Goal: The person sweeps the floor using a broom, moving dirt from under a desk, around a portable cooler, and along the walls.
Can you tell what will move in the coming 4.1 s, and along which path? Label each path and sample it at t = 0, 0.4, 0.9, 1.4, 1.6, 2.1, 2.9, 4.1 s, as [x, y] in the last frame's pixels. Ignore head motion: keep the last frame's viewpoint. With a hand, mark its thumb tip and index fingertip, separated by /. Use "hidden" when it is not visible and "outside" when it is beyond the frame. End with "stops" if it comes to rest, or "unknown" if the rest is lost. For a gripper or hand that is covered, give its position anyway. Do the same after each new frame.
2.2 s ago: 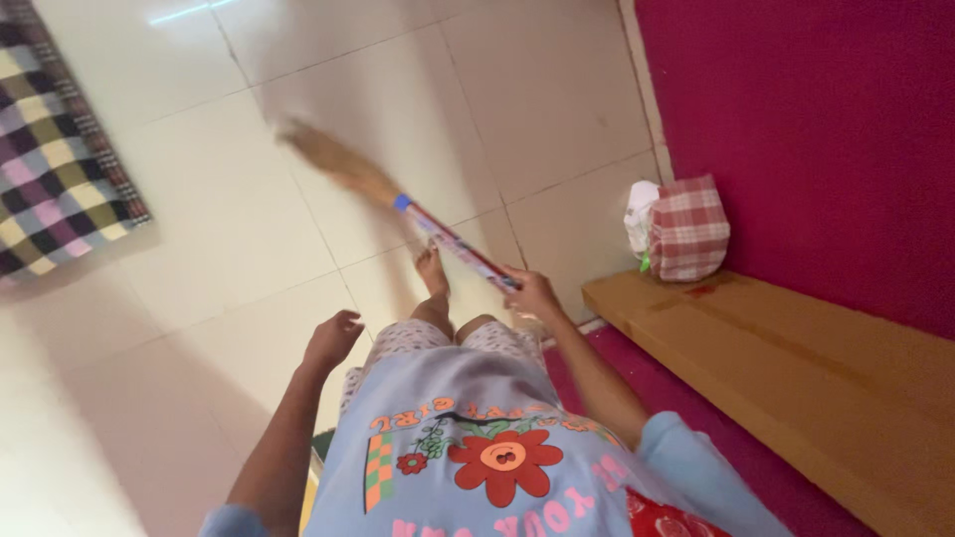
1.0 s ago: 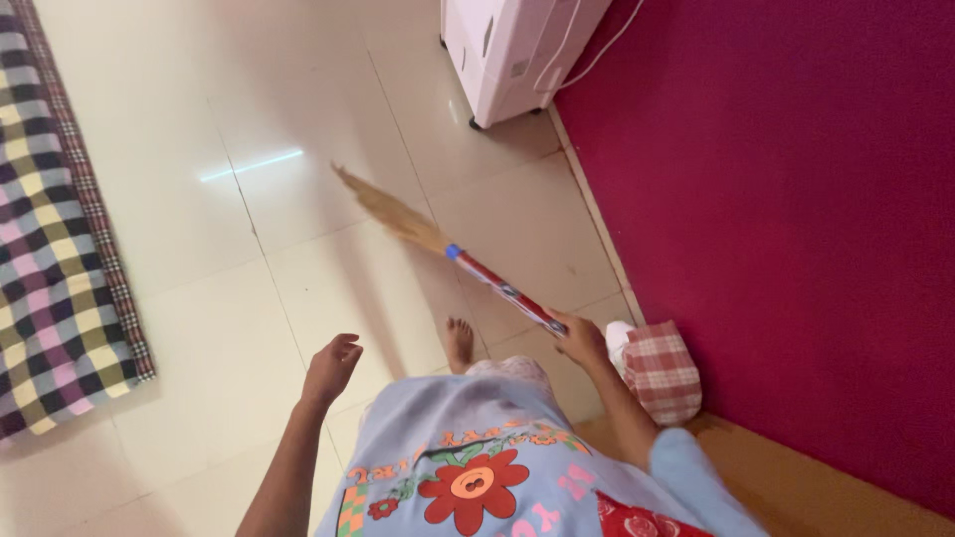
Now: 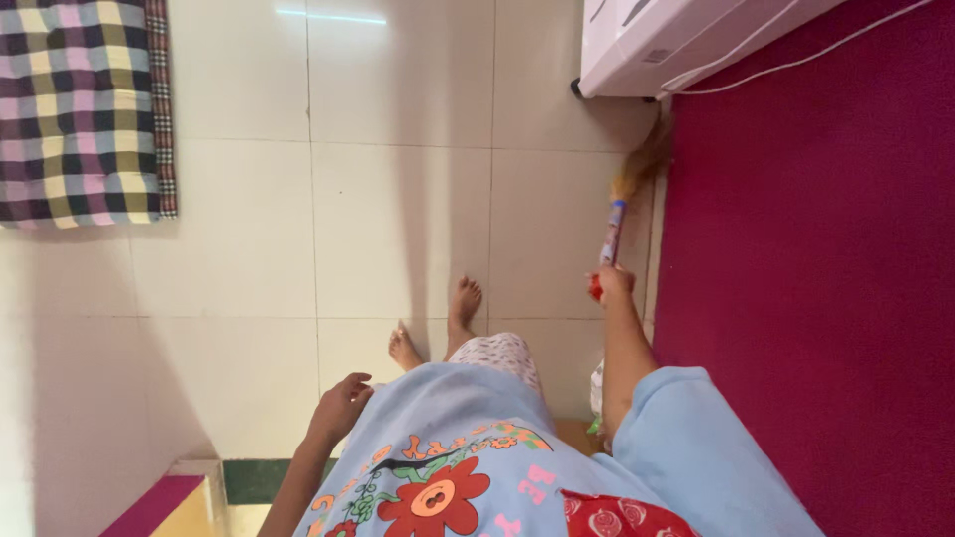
grass broom with printed handle: [619, 204] [391, 220] [550, 165] [584, 130] [587, 108] [604, 197] [562, 170] [545, 128]
white portable air cooler: [679, 42] [679, 42] [679, 42] [679, 42] [679, 42] [679, 42] outside [769, 66]
left hand: [365, 391]/[363, 380] [337, 406]/[330, 398] [300, 274]/[299, 270] [293, 104]/[290, 99] [342, 47]/[344, 45] outside outside outside
right hand: [593, 265]/[596, 257] [446, 282]/[447, 270] [529, 283]/[543, 263] [526, 174]/[534, 172] [547, 220]/[575, 201] [573, 171]/[572, 179] [449, 147]/[480, 185] [478, 212]/[507, 211]

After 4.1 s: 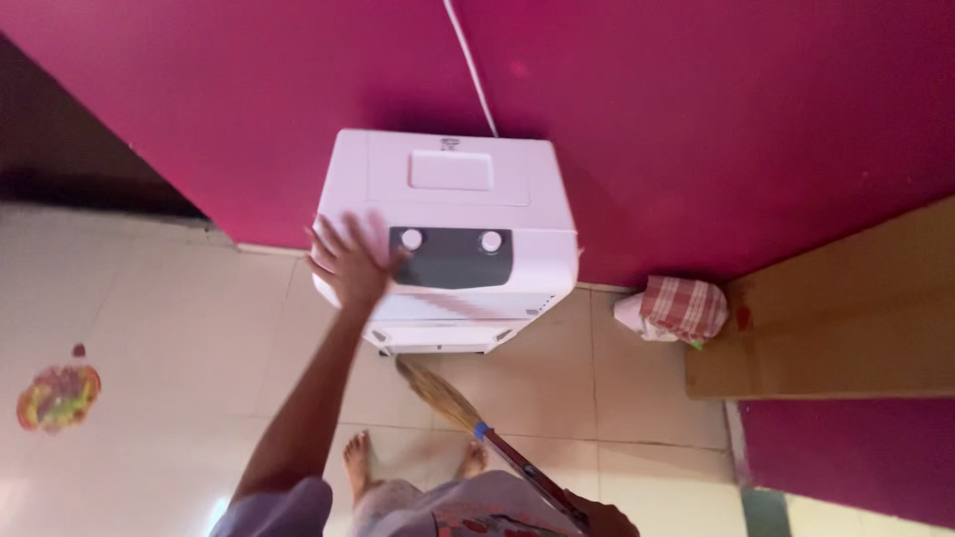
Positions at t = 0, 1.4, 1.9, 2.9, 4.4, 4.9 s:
grass broom with printed handle: [480, 431] [331, 342] [293, 406] [284, 431] [204, 333] [121, 435]
white portable air cooler: [445, 246] [492, 243] stops
left hand: [406, 254]/[342, 217] [192, 534]/[191, 525] outside outside outside outside
right hand: [565, 513]/[558, 477] [357, 401]/[360, 380] [437, 410]/[408, 380] [424, 420]/[399, 392] [259, 367]/[252, 346] [258, 347]/[220, 346]

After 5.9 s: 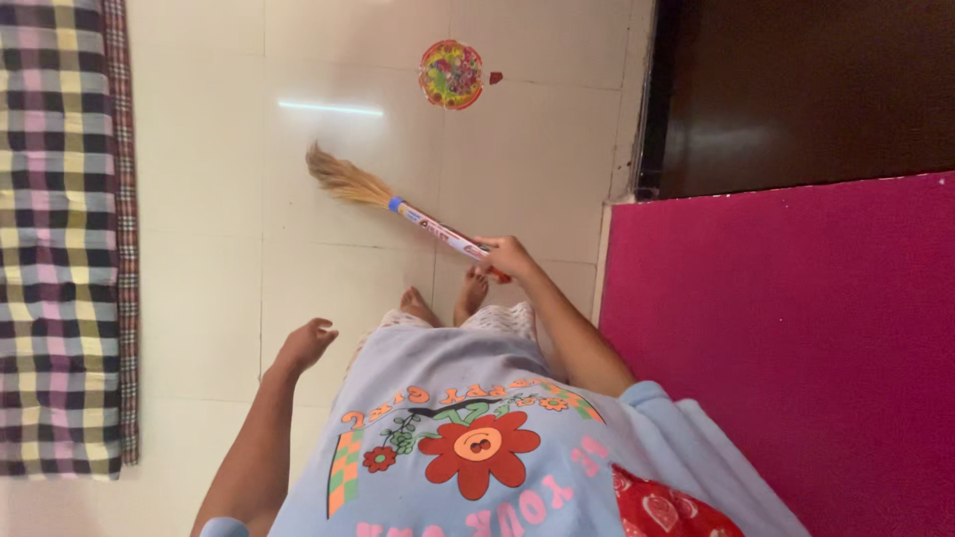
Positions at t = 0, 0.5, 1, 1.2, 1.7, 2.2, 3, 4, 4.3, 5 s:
grass broom with printed handle: [395, 204] [657, 185] [472, 76] [468, 41] [681, 5] outside outside outside outside outside
left hand: [336, 332]/[327, 324] [369, 275]/[361, 269] [365, 120]/[361, 118] [370, 106]/[364, 104] [398, 88]/[389, 90] [457, 90]/[449, 91] [430, 82]/[420, 87] [427, 110]/[417, 114] [381, 110]/[371, 119] [392, 63]/[387, 70]
right hand: [481, 271]/[474, 241] [606, 234]/[615, 233] [500, 176]/[509, 147] [541, 143]/[542, 115] [648, 52]/[656, 63] [579, 33]/[567, 18] [637, 2]/outside outside outside [642, 32]/[657, 32]

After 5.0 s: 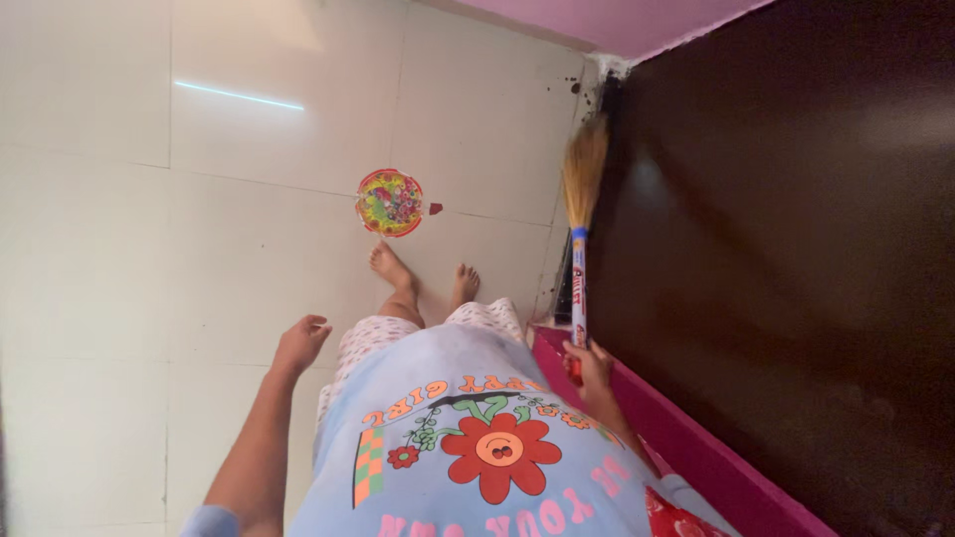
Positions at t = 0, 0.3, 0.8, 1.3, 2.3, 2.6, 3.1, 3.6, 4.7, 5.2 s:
grass broom with printed handle: [579, 234] [526, 213] [328, 278] [398, 269] [353, 234] [456, 177] [279, 240] [176, 196] [143, 335] [308, 126]
left hand: [328, 328]/[322, 322] [313, 302]/[307, 295] [318, 418]/[310, 414] [401, 435]/[392, 431] [341, 431]/[337, 427] [328, 433]/[324, 428] [305, 471]/[308, 467] [263, 395]/[262, 391] [296, 426]/[296, 424] [309, 406]/[310, 404]
right hand: [564, 341]/[575, 331] [505, 280]/[511, 277] [416, 328]/[410, 311] [514, 319]/[515, 317] [512, 314]/[490, 265] [453, 194]/[456, 196] [364, 293]/[353, 264] [384, 220]/[342, 184] [279, 265]/[231, 260] [405, 200]/[402, 165]

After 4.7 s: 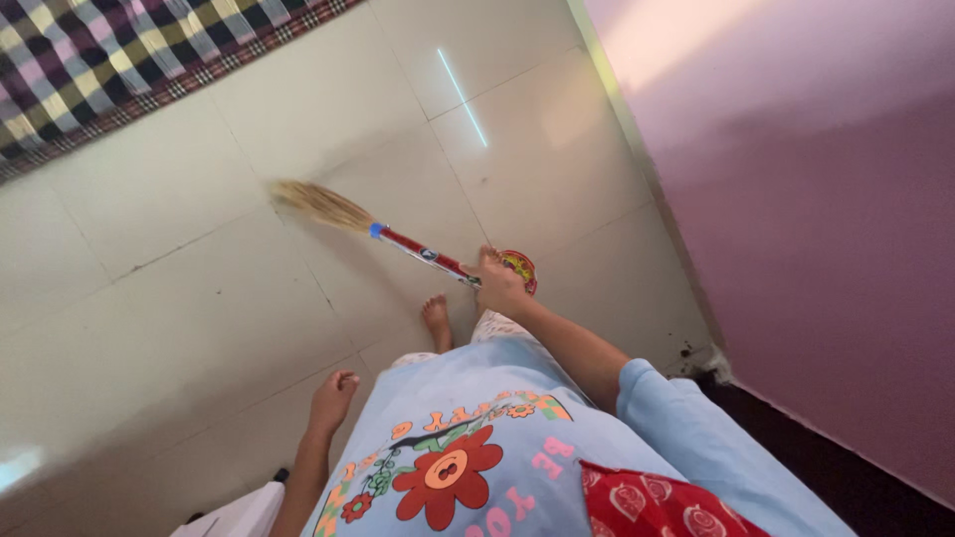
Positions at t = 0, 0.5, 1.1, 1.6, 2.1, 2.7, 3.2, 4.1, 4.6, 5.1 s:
grass broom with printed handle: [376, 230] [590, 243] [406, 259] [532, 158] [509, 148] [531, 35] [533, 7] outside outside [342, 14]
left hand: [359, 374]/[354, 370] [365, 364]/[360, 361] [356, 378]/[350, 374] [371, 352]/[366, 348] [382, 351]/[375, 350] [371, 225]/[363, 225] [343, 176]/[336, 180] [429, 227]/[421, 238] [400, 187]/[392, 190] [322, 295]/[320, 299]
right hand: [480, 283]/[468, 252] [590, 339]/[606, 317] [478, 334]/[469, 300] [619, 275]/[619, 233] [541, 232]/[539, 214] [657, 156]/[650, 112] [628, 91]/[627, 66] [554, 36]/[540, 14] outside [405, 77]/[405, 54]

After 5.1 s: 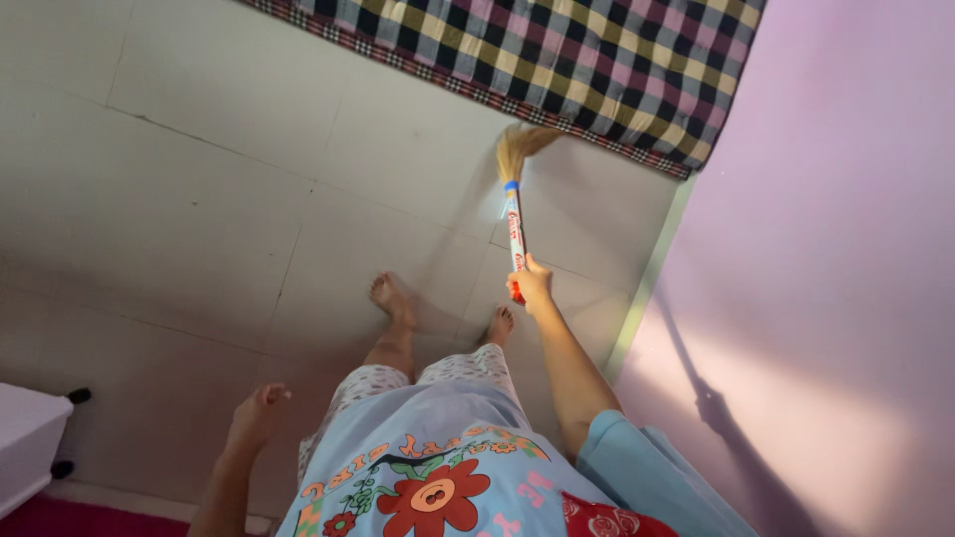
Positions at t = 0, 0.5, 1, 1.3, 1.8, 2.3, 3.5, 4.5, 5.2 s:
grass broom with printed handle: [512, 186] [326, 142] [348, 162] [512, 231] [596, 321] [363, 200] [591, 341] [174, 178] [67, 126]
left hand: [290, 388]/[284, 379] [275, 422]/[272, 415] [334, 454]/[327, 450] [377, 440]/[368, 431] [385, 446]/[376, 437] [303, 454]/[297, 446] [389, 443]/[380, 433] [263, 459]/[265, 453] [310, 457]/[309, 453]
right hand: [511, 276]/[525, 251] [366, 220]/[370, 194] [478, 253]/[455, 215] [584, 351]/[594, 304] [576, 376]/[584, 368] [375, 291]/[378, 271] [567, 361]/[569, 359] [211, 262]/[226, 241] [285, 207]/[237, 163]

